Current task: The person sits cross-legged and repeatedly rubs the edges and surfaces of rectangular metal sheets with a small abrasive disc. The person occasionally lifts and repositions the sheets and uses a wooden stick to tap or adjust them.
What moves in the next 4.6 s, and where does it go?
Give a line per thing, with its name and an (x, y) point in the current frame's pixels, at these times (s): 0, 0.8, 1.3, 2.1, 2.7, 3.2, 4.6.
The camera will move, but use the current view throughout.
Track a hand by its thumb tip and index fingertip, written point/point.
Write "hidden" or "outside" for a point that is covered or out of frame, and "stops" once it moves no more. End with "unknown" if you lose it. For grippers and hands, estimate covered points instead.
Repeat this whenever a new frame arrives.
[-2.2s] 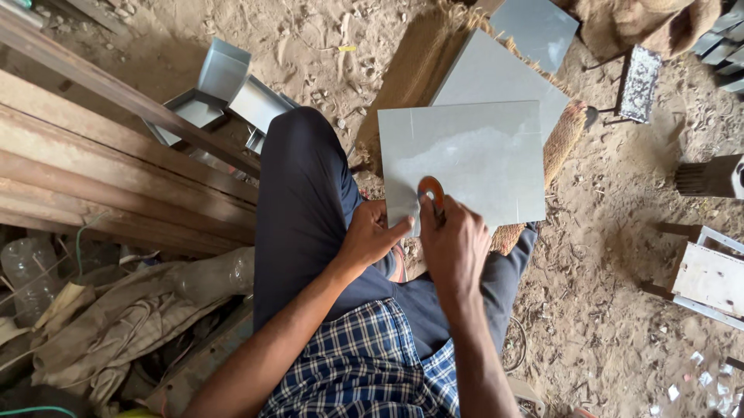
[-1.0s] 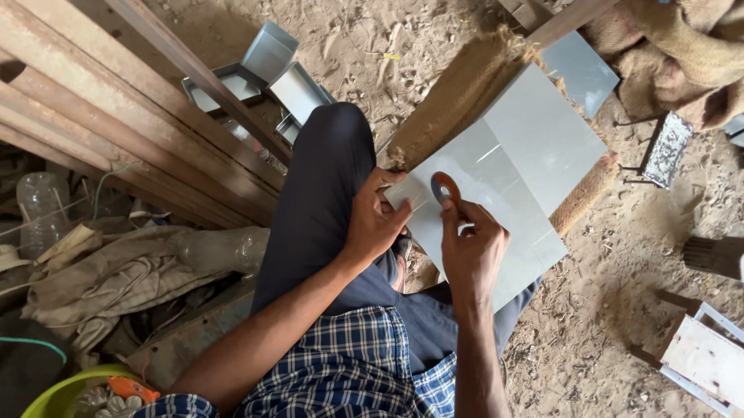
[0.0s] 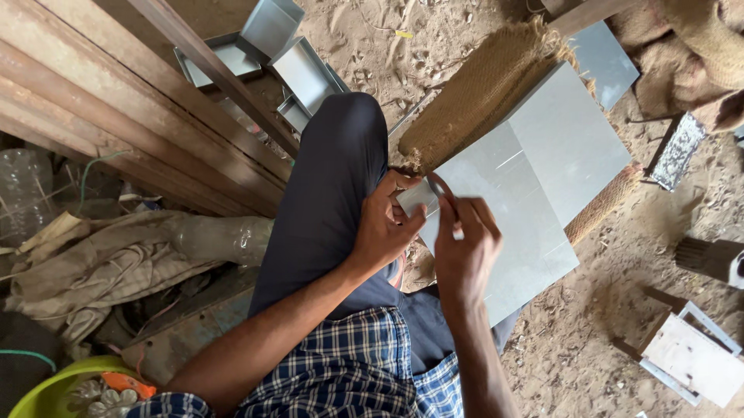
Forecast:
small orange abrasive disc: (441, 189) (451, 206) (438, 190) (442, 192) (527, 274) (453, 252) (411, 125)
grey metal sheet with whitish smudge: (488, 224) (495, 222) (500, 228) (510, 231) (529, 248) (529, 248) (456, 415)
small square metal piece: (416, 199) (420, 202) (416, 200) (414, 198) (392, 188) hidden (415, 145)
left hand: (424, 207)/(419, 184) (424, 208)/(419, 185) (424, 209)/(420, 188) (423, 210)/(417, 189) (389, 187)/(390, 180) (451, 259)/(450, 242) (402, 142)/(402, 117)
right hand: (444, 201)/(442, 199) (452, 216)/(452, 212) (445, 209)/(447, 204) (449, 222)/(452, 210) (525, 290)/(536, 282) (484, 289)/(547, 268) outside

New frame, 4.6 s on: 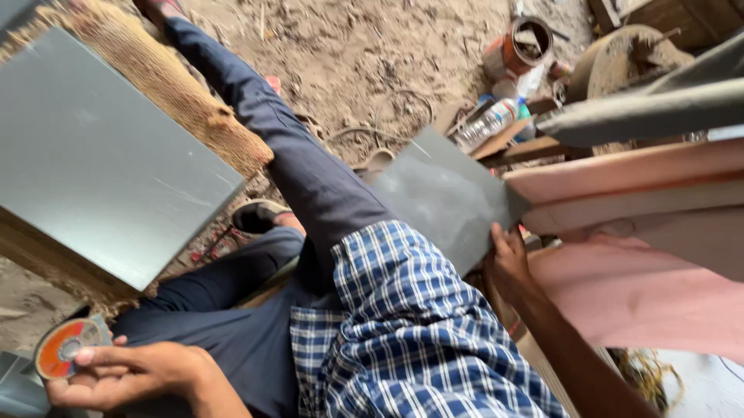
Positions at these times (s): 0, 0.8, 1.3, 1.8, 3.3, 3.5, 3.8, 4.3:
small orange abrasive disc: (67, 349) (72, 355) (75, 355) (71, 348) hidden (55, 329) (45, 359) (45, 362)
small square metal piece: (100, 330) (102, 336) (105, 336) (102, 329) hidden hidden (60, 342) (64, 346)
wooden-handled hammer: hidden (495, 291) (495, 291) (495, 291) (474, 272) (468, 237) (443, 132) (418, 139)
right hand: (497, 228)/(490, 221) (483, 237)/(500, 248) (478, 237)/(495, 241) (482, 244)/(499, 256) (479, 293)/(483, 286) (470, 256)/(476, 247) (449, 154)/(454, 121) (431, 150)/(430, 132)

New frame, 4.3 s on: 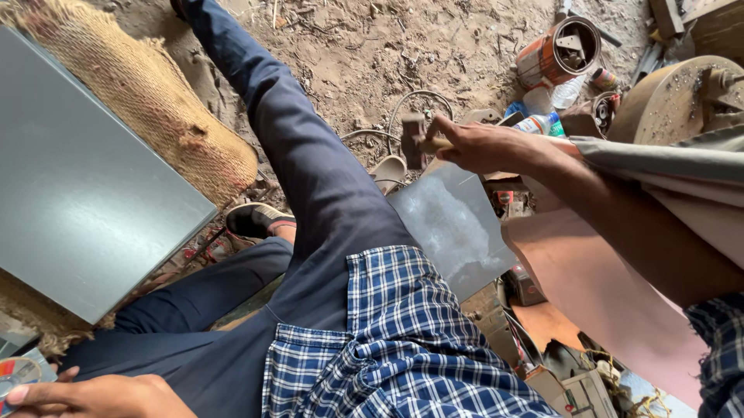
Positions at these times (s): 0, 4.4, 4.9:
right hand: (440, 157)/(440, 136) (470, 65)/(480, 49) (491, 379)/(497, 386)

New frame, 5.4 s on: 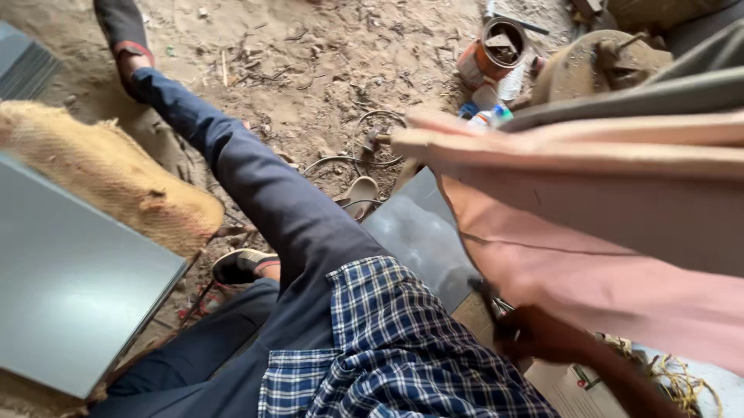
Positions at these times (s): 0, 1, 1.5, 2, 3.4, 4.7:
small orange abrasive disc: hidden hidden hidden hidden (89, 352) (70, 399)
plain grey metal sheet: (64, 279) (64, 279) (64, 279) (64, 279) (64, 279) (56, 218)
thin dark metal tool: (486, 300) (397, 97) (397, 95) (405, 111) stops
right hand: (494, 332)/(497, 336) (409, 97)/(415, 99) (400, 99)/(404, 87) (387, 186)/(365, 172) (152, 256)/(108, 197) (196, 218)/(183, 217)

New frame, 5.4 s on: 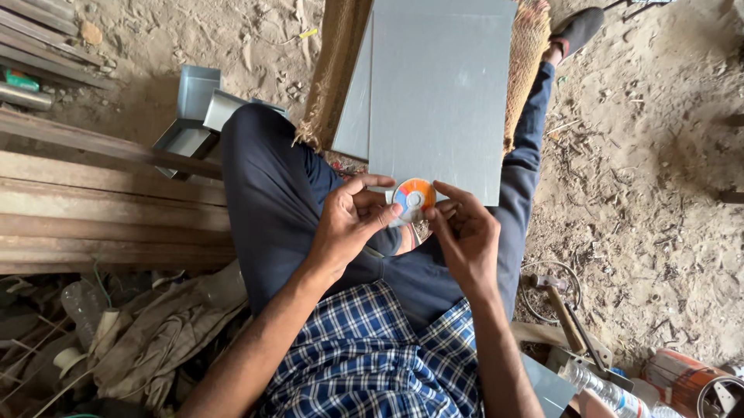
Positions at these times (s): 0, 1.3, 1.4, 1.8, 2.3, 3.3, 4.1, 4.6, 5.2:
small orange abrasive disc: (414, 199) (518, 208) (522, 212) (519, 215) (514, 213) (529, 223) (514, 214) (517, 212) (520, 211)
small square metal piece: (395, 204) (369, 179) (371, 183) stops
left hand: (397, 209)/(395, 189) (364, 179)/(359, 169) (372, 182)/(368, 175) (376, 185)/(379, 186) stops
right hand: (428, 211)/(436, 182) (520, 212)/(520, 205) (523, 211)/(522, 205) (514, 211)/(519, 195) (507, 206)/(510, 199) (523, 215)/(531, 209) (507, 202)/(513, 198) (509, 203)/(518, 198) (512, 202)/(520, 197)

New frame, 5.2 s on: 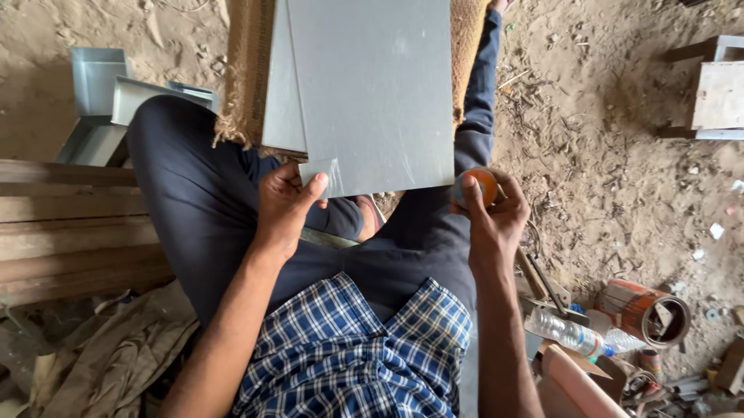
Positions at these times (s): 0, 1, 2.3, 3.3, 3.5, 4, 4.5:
small orange abrasive disc: (475, 188) (453, 201) (492, 172) (468, 190) stops
right hand: (467, 180)/(475, 172) (447, 188)/(452, 181) (485, 165)/(489, 161) (454, 181)/(455, 188) (453, 179)/(453, 186) (447, 182)/(449, 180) (452, 177)/(449, 174)

